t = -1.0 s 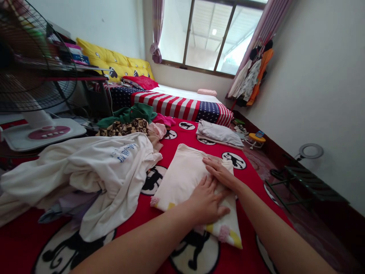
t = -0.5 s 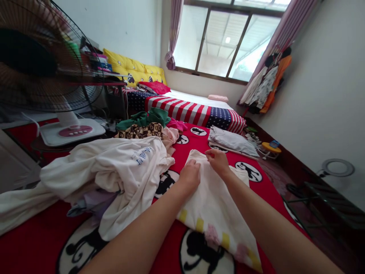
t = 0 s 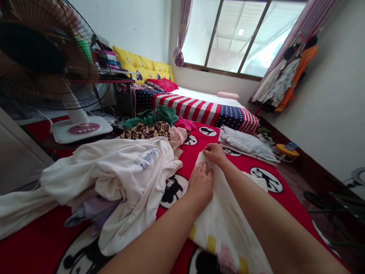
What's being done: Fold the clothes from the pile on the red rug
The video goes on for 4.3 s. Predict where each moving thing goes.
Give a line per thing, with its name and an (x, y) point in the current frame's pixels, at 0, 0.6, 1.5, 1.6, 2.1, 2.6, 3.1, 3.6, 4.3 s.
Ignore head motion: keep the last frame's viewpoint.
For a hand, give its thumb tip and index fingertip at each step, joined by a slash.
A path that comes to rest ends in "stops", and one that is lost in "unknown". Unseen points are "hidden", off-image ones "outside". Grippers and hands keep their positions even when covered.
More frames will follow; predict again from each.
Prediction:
cream T-shirt with yellow and pink print: (227, 212) (228, 216) (224, 209) (224, 210) (224, 207) (227, 205) (253, 190) (247, 196) (241, 202)
left hand: (211, 180)/(211, 170) (215, 183)/(210, 166) (216, 182)/(210, 168) (216, 182)/(210, 168) (215, 185)/(211, 169) (196, 156)/(196, 152) (190, 150)/(193, 149) (183, 145)/(189, 146) (220, 185)/(237, 185)
right hand: (205, 152)/(203, 152) (209, 170)/(209, 157) (216, 198)/(218, 178) (232, 193)/(235, 177) (239, 207)/(240, 187) (223, 251)/(211, 225) (263, 165)/(250, 158) unknown

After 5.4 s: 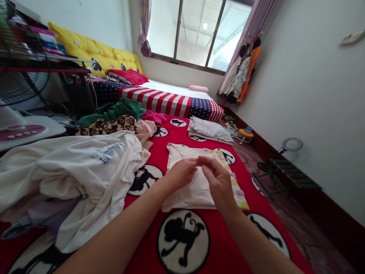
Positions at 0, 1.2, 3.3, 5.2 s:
cream T-shirt with yellow and pink print: (203, 178) (203, 173) hidden (216, 130)
white T-shirt with blue Chinese lettering: (91, 169) (91, 169) (91, 169) (100, 170)
left hand: (197, 172)/(203, 166) (201, 181)/(194, 164) (172, 155)/(176, 151) (107, 141)/(102, 136)
right hand: (201, 168)/(195, 161) (187, 156)/(184, 151) unknown

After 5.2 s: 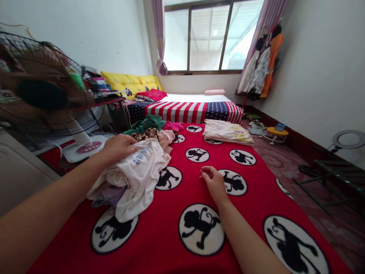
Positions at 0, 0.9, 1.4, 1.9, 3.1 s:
white T-shirt with blue Chinese lettering: (137, 169) (180, 166) (178, 168) (184, 163) (213, 199)
left hand: (140, 148)/(137, 145) (185, 178)/(183, 159) (191, 176)/(195, 167) (198, 139)/(194, 144) (194, 200)/(191, 203)
right hand: (202, 172)/(202, 170) (234, 164)/(236, 162) unknown

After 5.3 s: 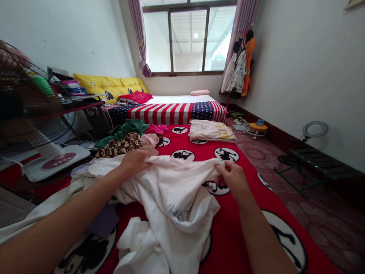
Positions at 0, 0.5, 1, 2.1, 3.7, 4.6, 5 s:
white T-shirt with blue Chinese lettering: (171, 202) (169, 196) (154, 207) (179, 189) (208, 204) (192, 168) (190, 165)
right hand: (216, 167)/(217, 170) (212, 167)/(213, 163) (173, 199)/(177, 178) (201, 169)/(202, 165) unknown

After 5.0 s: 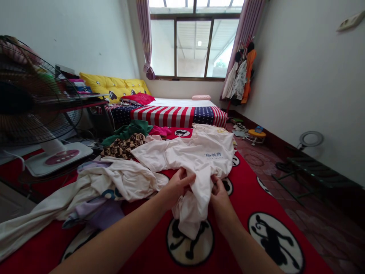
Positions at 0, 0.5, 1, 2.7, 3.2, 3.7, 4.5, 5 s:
white T-shirt with blue Chinese lettering: (195, 166) (203, 187) (212, 182) (234, 214) (185, 216) (200, 173) (206, 184) (207, 176)
left hand: (197, 174)/(196, 167) (170, 178)/(169, 166) (210, 224)/(219, 221) (186, 163)/(181, 168) unknown
right hand: (201, 183)/(209, 172) (255, 186)/(257, 178) (196, 218)/(188, 200) unknown

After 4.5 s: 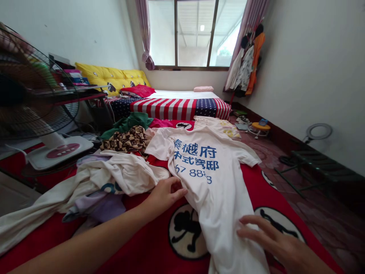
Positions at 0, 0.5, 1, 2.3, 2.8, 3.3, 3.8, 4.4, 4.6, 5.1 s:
white T-shirt with blue Chinese lettering: (208, 179) (210, 171) (206, 190) (196, 210) (198, 197) (197, 197) (195, 197) (189, 194) (189, 192) (197, 188)
left hand: (189, 190)/(184, 193) (131, 152)/(126, 155) (146, 196)/(150, 190) (179, 227)/(186, 217) (212, 177)/(208, 163) (217, 181)/(216, 167) (215, 177)/(213, 163) (179, 140)/(172, 132) (179, 143)/(177, 139) (183, 140)/(180, 133)

